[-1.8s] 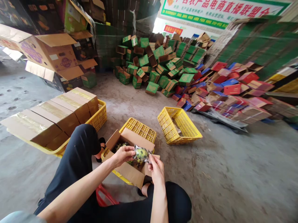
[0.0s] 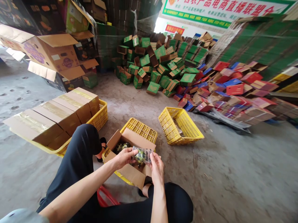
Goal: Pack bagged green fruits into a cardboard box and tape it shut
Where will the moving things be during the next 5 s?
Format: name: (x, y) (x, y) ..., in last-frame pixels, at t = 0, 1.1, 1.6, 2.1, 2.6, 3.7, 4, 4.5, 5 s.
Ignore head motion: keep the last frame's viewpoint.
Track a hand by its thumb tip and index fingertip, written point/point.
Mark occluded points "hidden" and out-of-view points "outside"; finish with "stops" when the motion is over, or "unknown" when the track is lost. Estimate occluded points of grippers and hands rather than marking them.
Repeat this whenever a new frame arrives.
green fruit in dotted plastic bag: (142, 155) (143, 156) (141, 153) (143, 154) (145, 153) (140, 165) (141, 168) stops
green fruit in dotted plastic bag: hidden hidden hidden hidden hidden hidden (140, 156) (141, 159) (141, 167)
left hand: (139, 151)/(139, 152) (142, 159)/(143, 148) (138, 146)/(139, 151) (138, 147)/(139, 148) (140, 152)/(139, 150) (135, 163)/(135, 160) (136, 151)/(134, 152) (140, 154)/(140, 151) (143, 151)/(142, 156)
right hand: (151, 153)/(149, 152) (150, 154)/(147, 157) (146, 156)/(150, 146) (147, 155)/(147, 152) (151, 154)/(149, 155) (146, 160)/(145, 159) (147, 156)/(145, 155) (142, 155)/(141, 151) (147, 154)/(143, 154)

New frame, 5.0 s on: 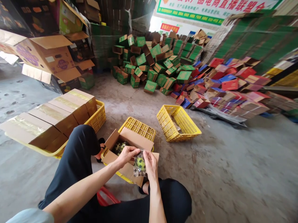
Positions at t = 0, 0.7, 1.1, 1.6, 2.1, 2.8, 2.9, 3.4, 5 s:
green fruit in dotted plastic bag: (140, 164) (136, 153) (138, 153) (137, 154) (138, 152) (138, 152) (138, 150) (139, 151) (140, 155)
left hand: (141, 148)/(140, 153) (136, 145)/(136, 149) (135, 145)/(136, 148) (135, 148)/(135, 149) (137, 153)/(137, 143) (137, 148)/(138, 148) (137, 148)/(137, 147) (137, 152)/(137, 144) (130, 148)/(131, 142)
right hand: (145, 151)/(142, 151) (146, 152)/(144, 150) (147, 152)/(147, 150) (148, 154)/(147, 152) (145, 153)/(144, 147) (143, 156)/(143, 156) (144, 156)/(143, 155) (146, 152)/(144, 152) (147, 155)/(145, 154)

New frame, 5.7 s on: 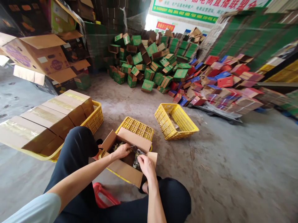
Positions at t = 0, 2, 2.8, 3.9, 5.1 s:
yellowish fruit in dotted plastic bag: hidden (135, 154) (133, 150) (137, 158) (134, 162)
right hand: (139, 156)/(137, 157) (141, 154)/(142, 154) (142, 154)/(144, 146) (140, 153)/(137, 151) (140, 152)/(140, 150)

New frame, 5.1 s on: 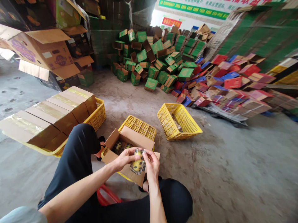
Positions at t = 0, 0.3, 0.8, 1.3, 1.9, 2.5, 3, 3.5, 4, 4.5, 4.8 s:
yellowish fruit in dotted plastic bag: (137, 163) (130, 155) (134, 150) (132, 150) (137, 156) (131, 156) (126, 153) (126, 152) (116, 147) (120, 145) (112, 141)
yellow tape dispenser: hidden hidden hidden hidden (169, 164) (166, 171) (164, 171) (157, 169) (161, 176) (163, 178) (165, 174)
left hand: (141, 157)/(143, 151) (134, 150)/(135, 146) (136, 144)/(136, 143) (134, 144)/(135, 143) (141, 145)/(144, 146) (136, 147)/(146, 152) (131, 145)/(141, 151) (135, 136)/(139, 149) (125, 130)/(128, 142) (126, 129)/(127, 139) (122, 129)/(122, 138)
right hand: (143, 153)/(143, 151) (162, 143)/(161, 141) unknown

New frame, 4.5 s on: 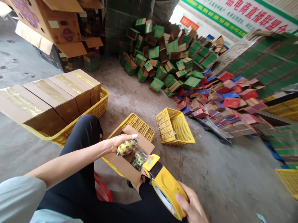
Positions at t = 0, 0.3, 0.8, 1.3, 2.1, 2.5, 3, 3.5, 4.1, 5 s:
yellowish fruit in dotted plastic bag: (127, 147) (121, 142) (141, 143) (139, 136) (138, 147) (140, 160) (139, 166) (149, 188) (140, 169) (134, 170)
yellow tape dispenser: (165, 187) (169, 185) (161, 158) (162, 138) (146, 134) stops
strip of clear tape: (141, 151) (139, 149) (147, 144) hidden hidden (149, 152) (158, 162) (178, 170) (171, 164) (145, 160)
left hand: (137, 133)/(134, 141) (134, 133)/(130, 140) (151, 147)/(147, 143) (152, 132)/(149, 133) (150, 141)/(147, 143) (153, 151)/(151, 153) (153, 159)/(149, 162) (156, 193)/(161, 177) (151, 177)/(148, 161) (141, 172)/(143, 159)
right hand: (176, 191)/(170, 181) (175, 185)/(171, 182) (161, 155)/(168, 166) (164, 141)/(164, 143) (156, 144)/(149, 142) (156, 159)/(148, 150) (169, 166)/(171, 160) (196, 167)/(206, 165) (193, 170)/(216, 159) (154, 159)/(168, 142)

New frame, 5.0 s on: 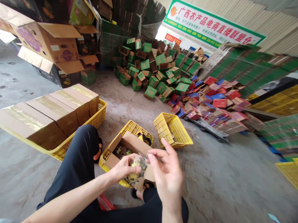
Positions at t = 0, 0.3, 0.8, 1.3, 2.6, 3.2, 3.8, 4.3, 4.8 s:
yellowish fruit in dotted plastic bag: (136, 170) (137, 165) (136, 163) (137, 164) (134, 167) (132, 168) (133, 165) (129, 162) (132, 158)
strip of clear tape: (145, 159) (142, 153) (146, 157) (147, 159) (145, 158) (144, 158) hidden hidden hidden
left hand: (143, 170)/(143, 161) (145, 167)/(143, 157) (144, 164)/(139, 150) (145, 170)/(142, 158) (140, 155)/(139, 155) (139, 156)/(138, 144) (133, 152)/(137, 152) (131, 145)/(134, 148) (132, 142)/(134, 143)
right hand: (152, 154)/(163, 139) (149, 150)/(159, 140) (154, 152)/(165, 146) (155, 153)/(166, 148) (153, 154)/(163, 149) (152, 155)/(161, 150) (143, 157)/(147, 152) (134, 163)/(133, 159) (130, 163)/(138, 150)

